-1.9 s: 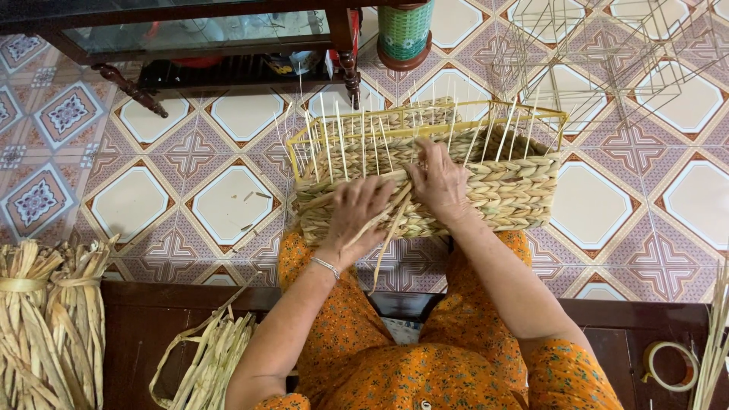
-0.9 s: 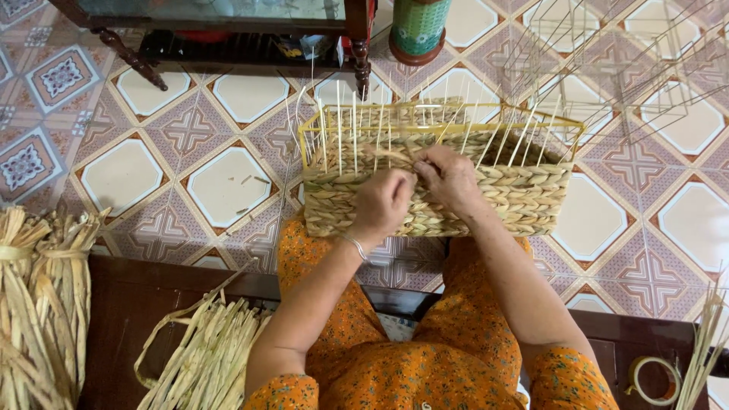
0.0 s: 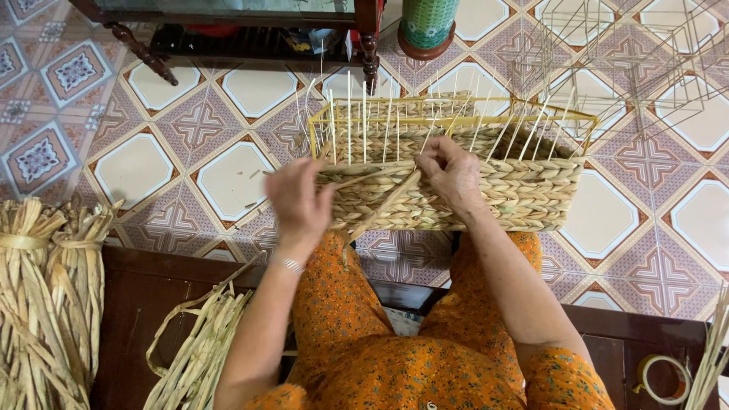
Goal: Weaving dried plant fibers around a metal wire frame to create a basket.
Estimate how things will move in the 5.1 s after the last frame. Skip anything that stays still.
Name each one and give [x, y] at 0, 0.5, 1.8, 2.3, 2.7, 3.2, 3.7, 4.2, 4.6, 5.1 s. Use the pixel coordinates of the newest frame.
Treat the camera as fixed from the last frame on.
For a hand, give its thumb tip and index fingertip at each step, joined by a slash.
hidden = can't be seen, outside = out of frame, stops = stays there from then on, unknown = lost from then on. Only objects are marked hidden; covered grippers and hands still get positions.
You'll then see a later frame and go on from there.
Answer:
dried fiber strand: hidden [220, 296] [255, 249] [330, 171] [327, 174] [318, 186] [316, 207] [327, 215] [372, 188] [380, 173]
left hand: [334, 177]/[323, 161] [228, 303]/[220, 299] [284, 230]/[285, 217] [416, 160]/[415, 157] [405, 160]/[413, 161] [397, 171]/[397, 160] [387, 158]/[394, 159] [394, 165]/[394, 155] [371, 179]/[363, 184] [371, 187]/[367, 182]
right hand: [423, 153]/[424, 149] [419, 153]/[421, 149] [420, 152]/[423, 154] [424, 170]/[433, 168] [430, 154]/[433, 156] [419, 154]/[409, 152] [418, 161]/[417, 160] [412, 161]/[410, 167] [405, 154]/[411, 163] [395, 154]/[396, 153]

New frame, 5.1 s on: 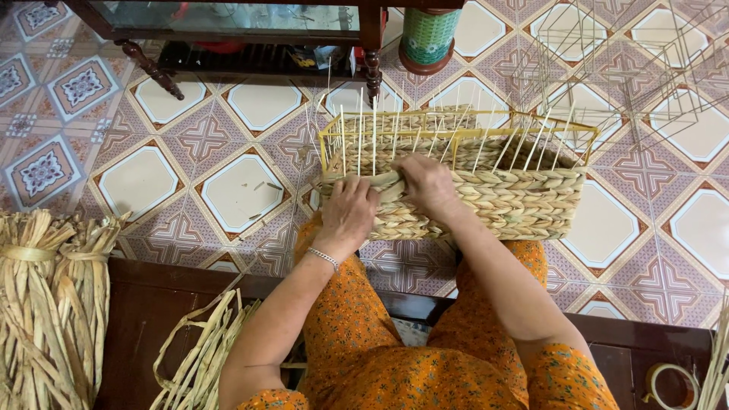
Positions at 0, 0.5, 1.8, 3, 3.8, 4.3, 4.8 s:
dried fiber strand: [382, 184] [307, 159] [289, 181] [298, 229] [358, 261] [355, 255] [355, 255]
left hand: [373, 198]/[369, 194] [402, 182]/[395, 180] [356, 173]/[358, 160] [372, 169]/[369, 172] [360, 175]/[338, 170] [350, 171]/[331, 175] [343, 164]/[332, 166]
right hand: [396, 166]/[397, 165] [405, 169]/[404, 174] [389, 181]/[396, 184] [386, 173]/[387, 175] [378, 171]/[388, 180] [447, 159]/[446, 158] [559, 202]/[581, 191]

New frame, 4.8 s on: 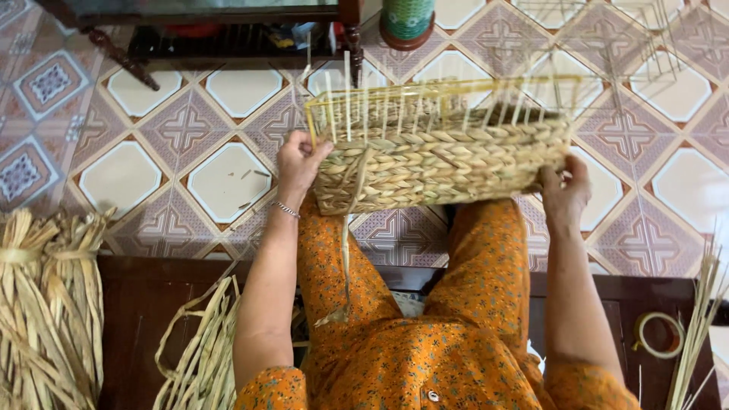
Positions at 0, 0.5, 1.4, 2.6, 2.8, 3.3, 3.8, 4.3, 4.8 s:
woven basket on yellow wire frame: [441, 148] [438, 139] [436, 139] [429, 140] [428, 140] [436, 140] [436, 144] [443, 144] [444, 143]
black scissors: hidden hidden outside [518, 213] [518, 194] [592, 260] [599, 340] [591, 345] [591, 322]
dried fiber strand: [346, 239] [346, 239] hidden [442, 139] [425, 144] [407, 194] [382, 225] stops
left hand: [328, 145]/[317, 148] [333, 147]/[309, 132] [375, 147]/[363, 146] [371, 151]/[368, 145] [373, 151]/[368, 146] [373, 162]/[377, 152] [353, 151]/[353, 150] [344, 155]/[335, 153] [328, 159]/[321, 163]
right hand: [548, 170]/[569, 158] [552, 207]/[564, 192] outside [509, 225]/[505, 203] [501, 210]/[484, 197] [571, 265]/[585, 256] [581, 354]/[613, 346] [578, 355]/[600, 357] [387, 163]/[384, 140]

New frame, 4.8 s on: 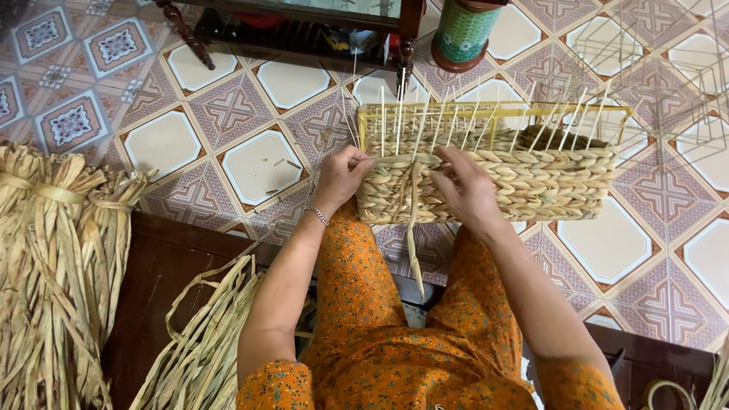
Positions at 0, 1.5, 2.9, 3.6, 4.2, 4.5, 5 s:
dried fiber strand: [411, 233] [393, 224] [395, 215] [389, 223] [390, 220] [389, 222] [391, 155]
dried fiber strand: hidden hidden [240, 251] [269, 205] [319, 160] [324, 157] [321, 207]
left hand: [374, 161]/[366, 163] [255, 243]/[256, 233] [237, 267]/[233, 266] [328, 180]/[330, 176] [411, 154]/[409, 148] [412, 147]/[407, 150] [401, 164]/[402, 159]
right hand: [433, 173]/[434, 152] [413, 149]/[414, 147] [415, 144]/[419, 147] [415, 150]/[423, 148] [420, 154]/[425, 156] [420, 149]/[425, 152] [408, 144]/[404, 144]

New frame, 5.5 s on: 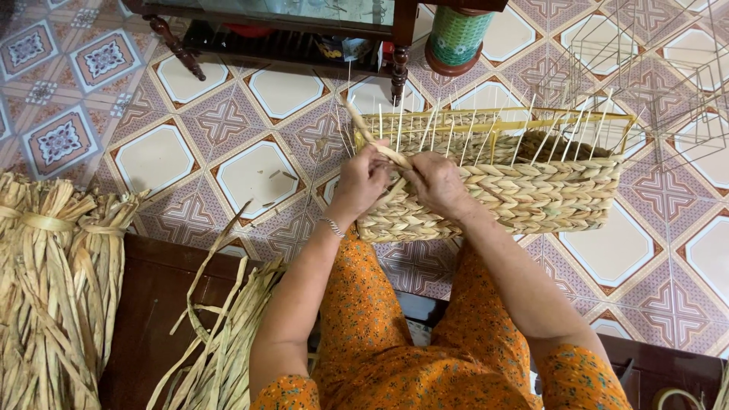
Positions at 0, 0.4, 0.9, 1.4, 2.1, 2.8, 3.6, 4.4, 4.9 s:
dried fiber strand: [370, 139] [376, 144] [366, 171] [367, 183] [343, 186] [342, 186] [345, 180] [342, 190] [363, 196]
dried fiber strand: [360, 213] [392, 197] [364, 254] [371, 246] [359, 254] [358, 252] [358, 250] [345, 175] [313, 188]
left hand: [388, 166]/[392, 149] [386, 170]/[389, 181] [374, 176]/[369, 161] [369, 185]/[356, 179] [336, 240]/[325, 237] [301, 286]/[294, 284] [364, 275]/[355, 275] [324, 167]/[328, 169] [385, 164]/[385, 160]
right hand: [404, 169]/[408, 175] [404, 172]/[405, 173] [399, 173]/[404, 183] [399, 163]/[408, 174] [397, 161]/[408, 172] [394, 162]/[405, 170] [395, 161]/[406, 168] [388, 191]/[385, 180] [397, 177]/[396, 179]

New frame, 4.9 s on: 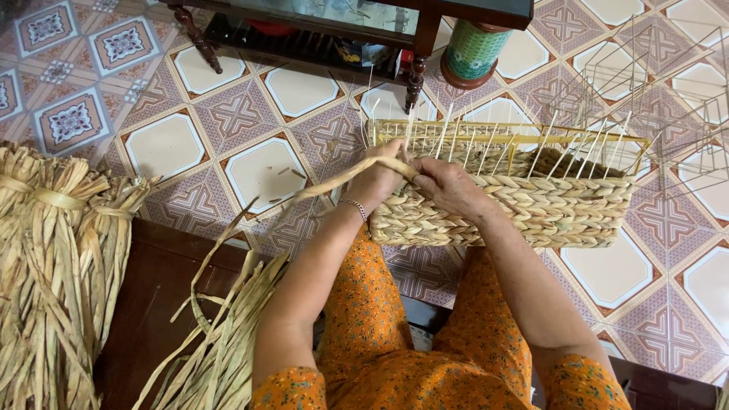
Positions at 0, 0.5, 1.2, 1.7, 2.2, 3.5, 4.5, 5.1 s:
dried fiber strand: [379, 196] [396, 204] [389, 218] [377, 180] [377, 136] [354, 176] [366, 163] hidden
dried fiber strand: [330, 184] [328, 188] [377, 183] [296, 221] [368, 210] [357, 223] [356, 218] [357, 216]
dried fiber strand: hidden hidden hidden hidden hidden [250, 275] [267, 243] [276, 227]
left hand: [402, 167]/[402, 163] [408, 202]/[407, 195] [382, 186]/[370, 197] [362, 185]/[363, 183] [378, 169]/[380, 157] [294, 238]/[285, 232] [366, 164]/[364, 151] [383, 177]/[382, 173]
right hand: [414, 180]/[412, 182] [410, 168]/[408, 176] [403, 160]/[414, 148] [398, 180]/[394, 169] [398, 159]/[401, 154] [398, 168]/[397, 161] [396, 169]/[394, 161] [393, 165]/[392, 171]

